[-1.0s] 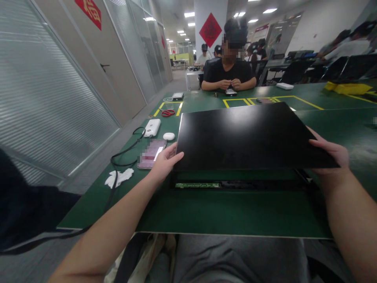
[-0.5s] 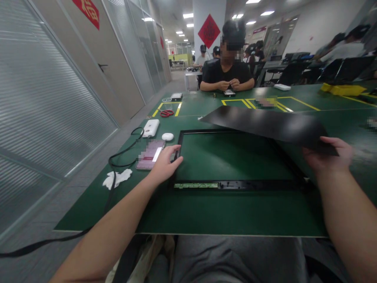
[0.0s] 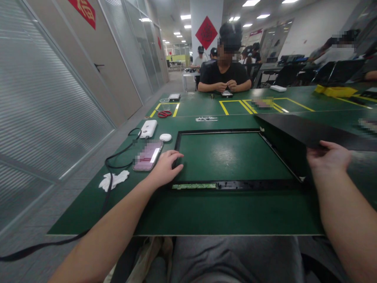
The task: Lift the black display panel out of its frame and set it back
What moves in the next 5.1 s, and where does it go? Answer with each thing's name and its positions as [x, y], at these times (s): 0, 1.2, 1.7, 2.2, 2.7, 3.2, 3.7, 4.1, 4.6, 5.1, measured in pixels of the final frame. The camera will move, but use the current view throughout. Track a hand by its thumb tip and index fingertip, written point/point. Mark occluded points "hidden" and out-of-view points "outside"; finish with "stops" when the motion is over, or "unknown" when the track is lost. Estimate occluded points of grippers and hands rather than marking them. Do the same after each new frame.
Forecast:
black display panel: [321, 130] hidden [248, 134] [241, 143] [233, 143] [222, 147] [224, 149] [225, 151] [228, 151] [229, 152]
left hand: [182, 165]/[183, 158] [181, 163]/[183, 156] [177, 150]/[175, 143] [179, 155]/[178, 147] [176, 152]/[174, 143] [175, 151]/[173, 141] [176, 152]/[175, 143] [180, 156]/[177, 146] [180, 159]/[178, 150] [180, 159]/[178, 150]

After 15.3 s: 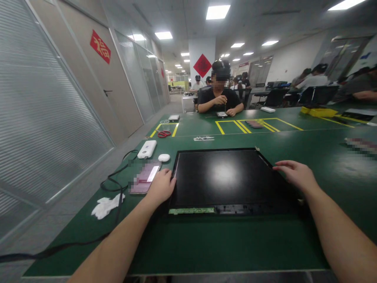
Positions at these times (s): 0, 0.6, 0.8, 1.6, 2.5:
left hand: [174, 178]/[173, 175] [173, 176]/[178, 170] [174, 175]/[172, 166] [181, 175]/[180, 171] [181, 177]/[176, 170]
right hand: [278, 166]/[275, 166] [277, 168]/[274, 168] [276, 168]/[273, 168] [274, 168]/[273, 168] [271, 168]/[270, 167]

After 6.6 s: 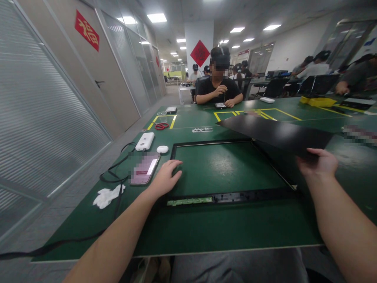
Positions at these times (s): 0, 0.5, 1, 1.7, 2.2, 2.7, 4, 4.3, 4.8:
black display panel: [277, 131] [239, 138] [225, 140] [224, 156] [224, 157] [224, 157] [223, 160] [223, 162] [222, 163]
left hand: [181, 171]/[184, 165] [168, 153]/[171, 152] [176, 162]/[169, 151] [181, 170]/[176, 159] [182, 172]/[177, 157] [181, 175]/[176, 159] [181, 176]/[178, 159] [181, 176]/[178, 165] [181, 176]/[176, 167]
right hand: [306, 152]/[316, 147] [303, 151]/[298, 140] [279, 161]/[276, 138] [272, 164]/[270, 153] [266, 161]/[268, 153] [265, 161]/[267, 153] stops

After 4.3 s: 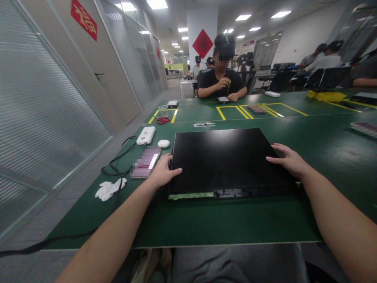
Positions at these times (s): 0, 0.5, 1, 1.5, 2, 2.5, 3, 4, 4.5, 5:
left hand: [182, 170]/[179, 160] [182, 170]/[177, 161] [183, 166]/[177, 153] [182, 167]/[177, 153] [181, 168]/[178, 156] [180, 170]/[176, 160] [179, 171]/[175, 161] [181, 174]/[180, 161] [182, 174]/[180, 160] [177, 165]/[173, 155]

